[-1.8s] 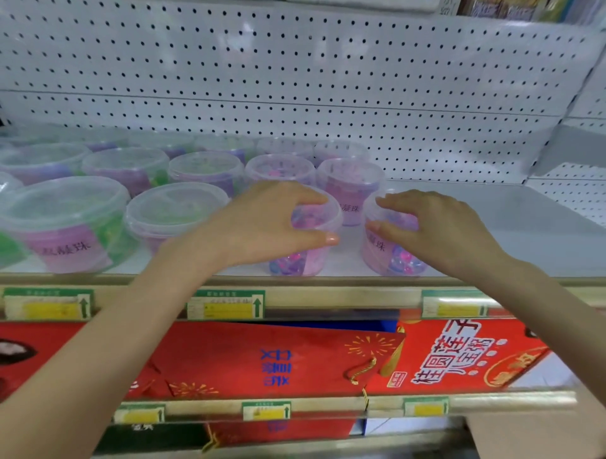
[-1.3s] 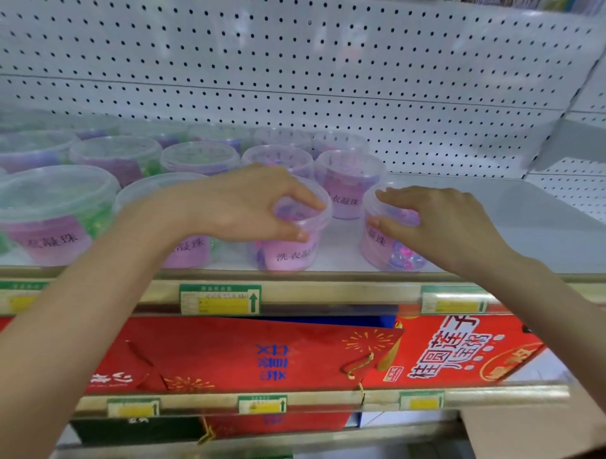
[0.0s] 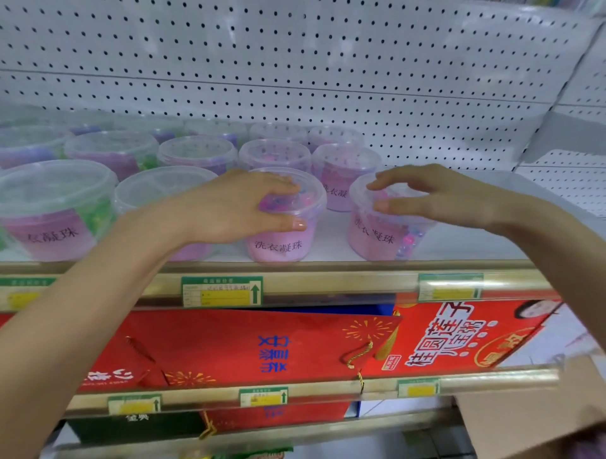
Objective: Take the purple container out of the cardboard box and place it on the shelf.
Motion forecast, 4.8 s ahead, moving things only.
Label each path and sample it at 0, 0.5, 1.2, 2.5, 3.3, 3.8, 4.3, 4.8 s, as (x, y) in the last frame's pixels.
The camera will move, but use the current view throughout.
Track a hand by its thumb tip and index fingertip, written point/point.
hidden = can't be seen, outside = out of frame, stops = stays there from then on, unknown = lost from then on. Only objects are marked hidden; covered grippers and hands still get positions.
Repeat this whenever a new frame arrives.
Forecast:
purple laundry pod tub: (386, 218) (368, 218) (363, 218) hidden hidden hidden hidden hidden
left hand: (306, 221)/(307, 182) (298, 224)/(305, 184) (300, 223)/(303, 183) outside outside/(592, 458) outside outside outside
right hand: (371, 208)/(364, 188) (359, 226)/(340, 188) (348, 219)/(331, 184) outside outside outside outside outside

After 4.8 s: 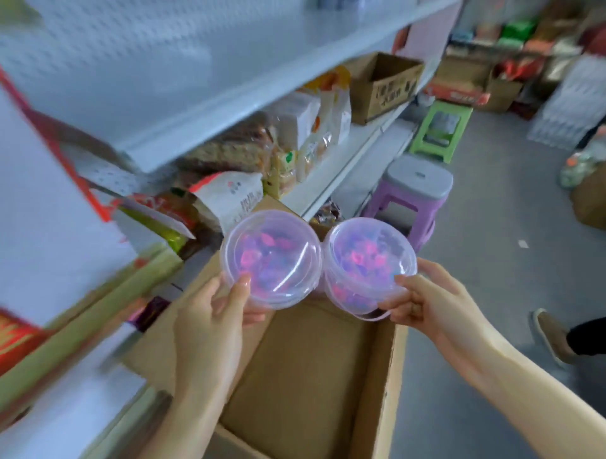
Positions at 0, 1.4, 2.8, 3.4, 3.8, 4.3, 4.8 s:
purple laundry pod tub: (368, 265) hidden hidden hidden hidden hidden outside

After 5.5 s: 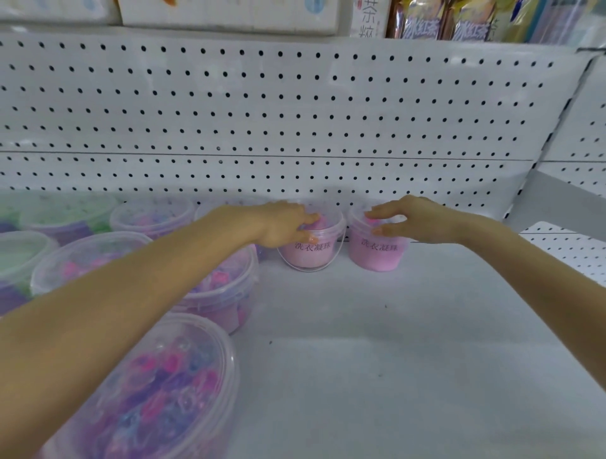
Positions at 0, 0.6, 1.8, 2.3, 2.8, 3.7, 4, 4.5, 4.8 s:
left hand: (316, 234)/(320, 212) (319, 233)/(329, 199) outside outside outside outside outside outside outside
right hand: (372, 229)/(362, 212) (379, 226)/(367, 211) outside outside outside outside outside outside outside

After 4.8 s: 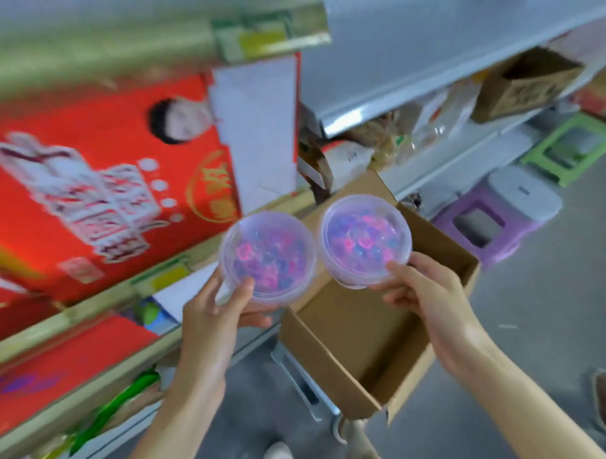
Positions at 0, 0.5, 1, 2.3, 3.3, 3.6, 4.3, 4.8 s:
purple laundry pod tub: (269, 258) outside outside outside outside outside outside outside
purple laundry pod tub: (365, 240) outside outside outside outside outside outside outside
right hand: (388, 263)/(380, 262) outside outside outside outside outside outside outside

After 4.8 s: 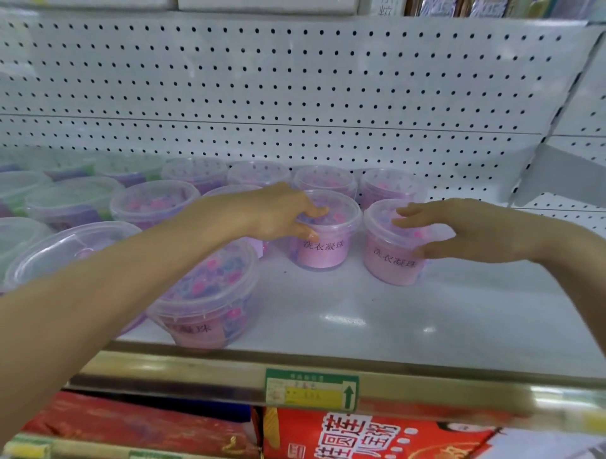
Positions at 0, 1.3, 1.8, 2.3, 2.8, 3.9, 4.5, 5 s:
purple laundry pod tub: (324, 229) (318, 213) stops
left hand: (319, 234)/(330, 205) (371, 269)/(365, 233) outside outside outside outside outside outside
right hand: (408, 249)/(388, 223) (434, 257)/(414, 209) outside outside outside outside outside outside

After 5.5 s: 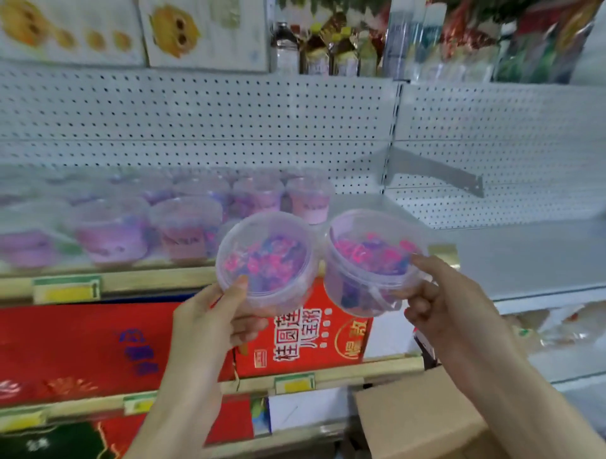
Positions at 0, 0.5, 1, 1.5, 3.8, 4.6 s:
purple laundry pod tub: (267, 262) (270, 210) (268, 218) (274, 215) hidden hidden
purple laundry pod tub: (374, 261) (348, 210) (336, 217) (333, 215) hidden hidden
left hand: (247, 277)/(254, 285) (257, 208)/(259, 218) (256, 205)/(240, 206) (290, 193)/(285, 193) unknown
right hand: (407, 258)/(401, 259) (373, 198)/(369, 201) (357, 206)/(356, 210) (327, 201)/(328, 199) unknown

